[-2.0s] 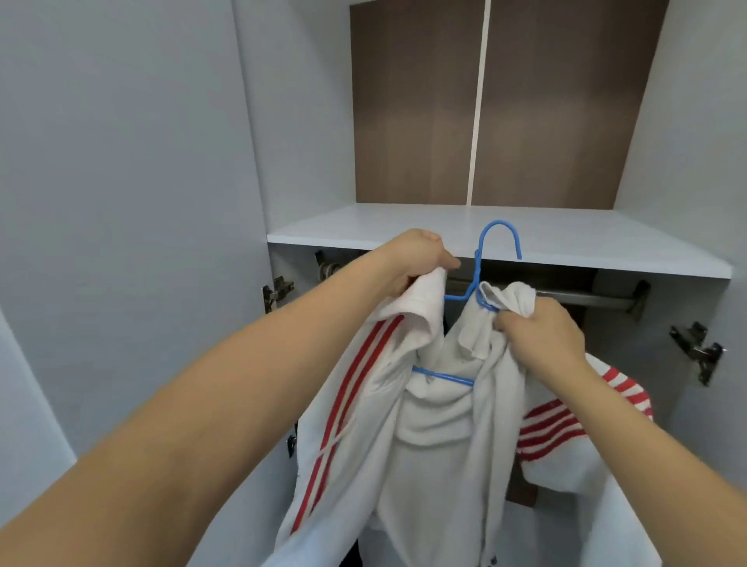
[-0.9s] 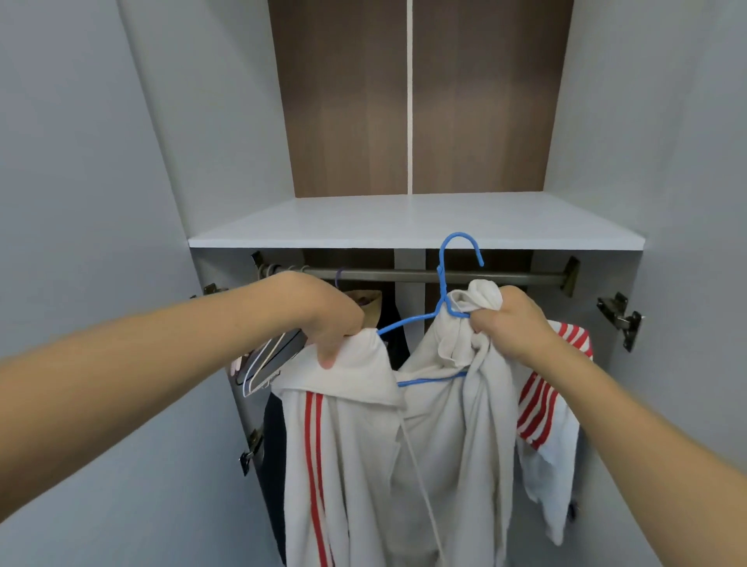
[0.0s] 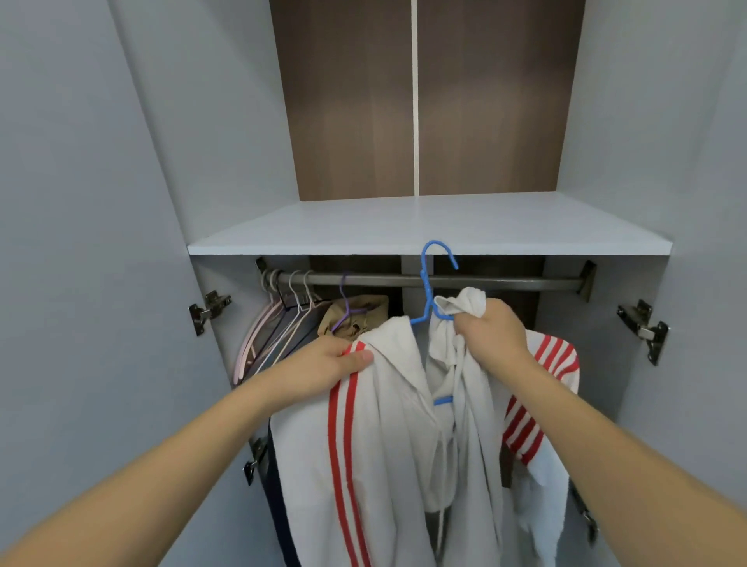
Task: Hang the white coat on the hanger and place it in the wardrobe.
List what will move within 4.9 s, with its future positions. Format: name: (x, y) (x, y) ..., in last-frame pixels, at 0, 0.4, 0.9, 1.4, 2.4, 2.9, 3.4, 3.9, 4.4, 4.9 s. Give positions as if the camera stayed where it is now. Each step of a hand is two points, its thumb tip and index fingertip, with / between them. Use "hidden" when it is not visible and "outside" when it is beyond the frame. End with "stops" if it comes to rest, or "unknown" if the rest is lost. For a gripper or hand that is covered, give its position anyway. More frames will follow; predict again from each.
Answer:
white hooded coat with red stripes: (414, 444) (400, 449) (373, 383) (373, 412) (376, 439) (377, 461) (378, 471) (377, 472) stops
blue hanger: (430, 306) (389, 325) (372, 288) (384, 314) hidden hidden hidden hidden hidden hidden
left hand: (373, 348)/(360, 377) (355, 357)/(346, 379) (348, 307)/(343, 314) (354, 344)/(344, 333) (417, 540)/(409, 540) (412, 554)/(408, 554) (407, 536)/(407, 526) (404, 523)/(399, 519) (405, 521)/(398, 516) (406, 523)/(404, 516)
right hand: (456, 316)/(456, 327) (430, 353)/(426, 346) (416, 352)/(404, 329) (404, 388)/(414, 375) (431, 502)/(429, 508) (443, 518)/(440, 536) (429, 531)/(431, 536) (418, 532)/(415, 531) (415, 526)/(414, 531) (415, 525)/(413, 530)

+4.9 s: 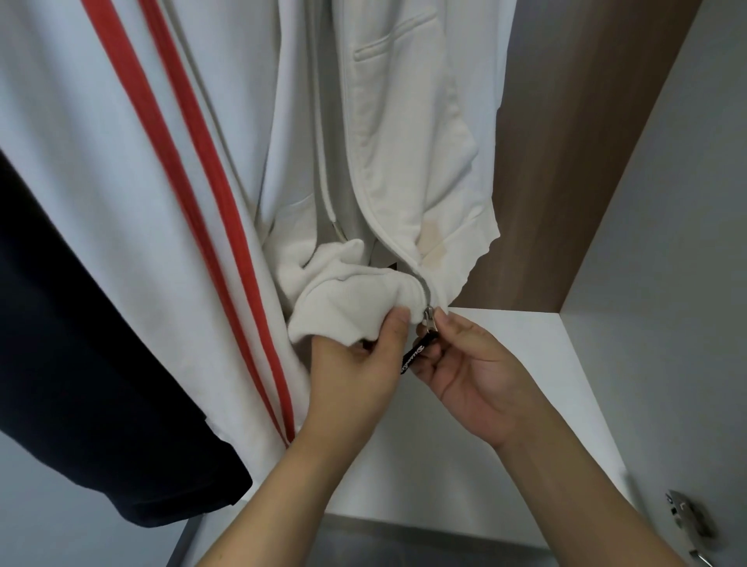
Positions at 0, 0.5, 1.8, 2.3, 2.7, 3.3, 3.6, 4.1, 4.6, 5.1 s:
white hooded coat with red stripes: (292, 164) (297, 164) (312, 158) (307, 147) (308, 135) (317, 79) outside outside outside outside
left hand: (403, 306)/(398, 280) (409, 314)/(403, 343) (432, 366)/(431, 366) (404, 292)/(390, 325) (415, 264)/(397, 298) (441, 175)/(431, 191) (444, 133)/(436, 148) outside unknown
right hand: (428, 311)/(424, 320) (427, 309)/(420, 317) (427, 312)/(428, 331) (439, 314)/(428, 319) (436, 315)/(429, 334) (464, 312)/(467, 306) (427, 250)/(471, 270) (433, 45)/(461, 56) outside outside

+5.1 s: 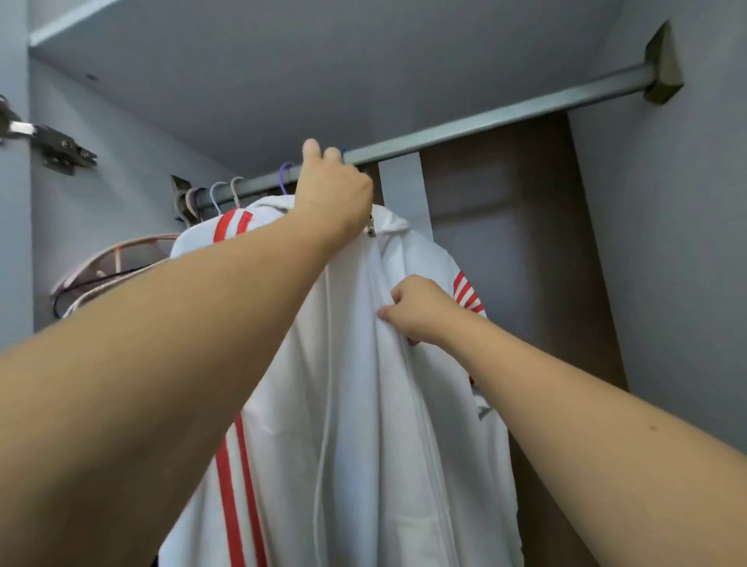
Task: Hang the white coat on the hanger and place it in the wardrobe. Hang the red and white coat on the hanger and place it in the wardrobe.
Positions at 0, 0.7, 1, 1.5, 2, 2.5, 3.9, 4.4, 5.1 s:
white hooded coat with red stripes: (356, 397) (353, 362) (393, 318) (343, 164) (222, 53) stops
blue hanger: (349, 197) (349, 197) (353, 204) (342, 151) (364, 216) stops
left hand: (343, 195)/(348, 204) (380, 236)/(368, 237) (393, 207)/(393, 217) (375, 70)/(375, 81) outside unknown
right hand: (386, 310)/(404, 313) (403, 283)/(417, 254) (428, 237)/(436, 227) (439, 70)/(449, 83) outside unknown

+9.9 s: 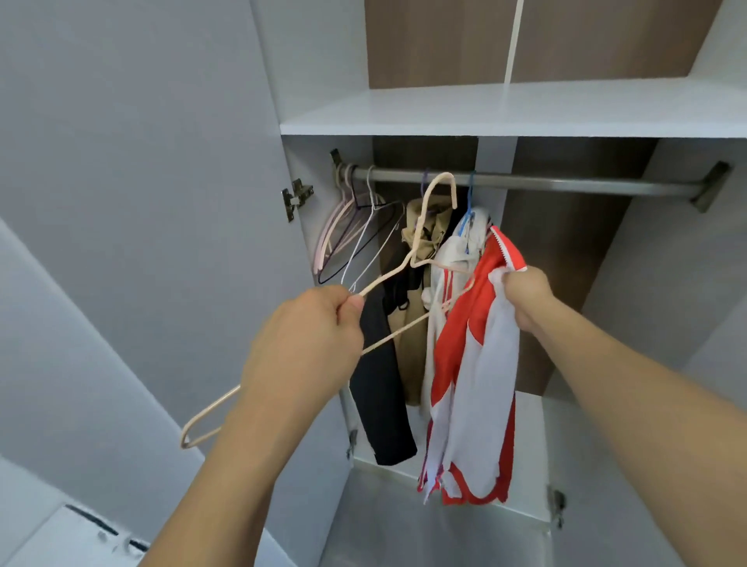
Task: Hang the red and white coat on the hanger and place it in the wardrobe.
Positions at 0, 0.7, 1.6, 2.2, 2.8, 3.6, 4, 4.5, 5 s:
red and white zip coat: (479, 374) (515, 359) (595, 355) (640, 370) (639, 362) (544, 355) (535, 365) (514, 344) (479, 304)
peach hanger: (403, 281) (474, 269) (529, 207) (619, 206) (637, 198) (568, 230) (533, 235) (530, 223) (496, 194)
left hand: (353, 290)/(350, 328) (448, 299)/(456, 333) (501, 372)/(463, 338) (454, 328)/(446, 326) (524, 383)/(526, 364) (405, 254)/(401, 258) (496, 218)/(509, 228) (486, 261)/(513, 239) (473, 227)/(489, 198)
right hand: (492, 269)/(499, 275) (535, 274)/(517, 259) (594, 178)/(627, 211) (684, 172)/(715, 224) (714, 173)/outside (611, 227)/(627, 246) (568, 234)/(587, 255) (555, 232)/(556, 247) (516, 231)/(521, 223)

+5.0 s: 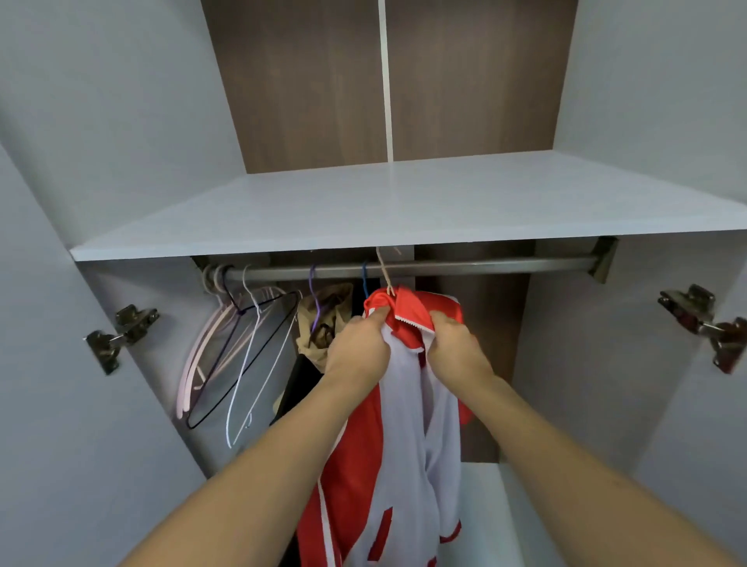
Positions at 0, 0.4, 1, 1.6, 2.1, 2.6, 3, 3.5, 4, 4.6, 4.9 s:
red and white zip coat: (391, 438) (399, 429) (367, 423) (373, 452) (374, 440) (372, 453) (366, 460) (371, 480) (369, 497) (373, 502) (373, 502)
peach hanger: (390, 289) (399, 308) hidden hidden hidden hidden hidden hidden hidden hidden hidden
left hand: (368, 335)/(382, 295) (383, 354)/(390, 322) (414, 497)/(404, 476) (426, 536)/(405, 526) (410, 518)/(400, 513) (416, 526)/(412, 512) (403, 518)/(405, 521) (420, 520)/(417, 525) (431, 531)/(425, 544) (427, 526)/(421, 542) (429, 527)/(426, 548)
right hand: (418, 335)/(423, 321) (429, 356)/(440, 348) (422, 427)/(421, 427) (426, 478)/(433, 473) (420, 450)/(437, 441) (428, 450)/(433, 460) (421, 488)/(425, 494) (449, 525)/(444, 526) (435, 544)/(432, 540) (440, 544)/(438, 538) (437, 540)/(441, 542)

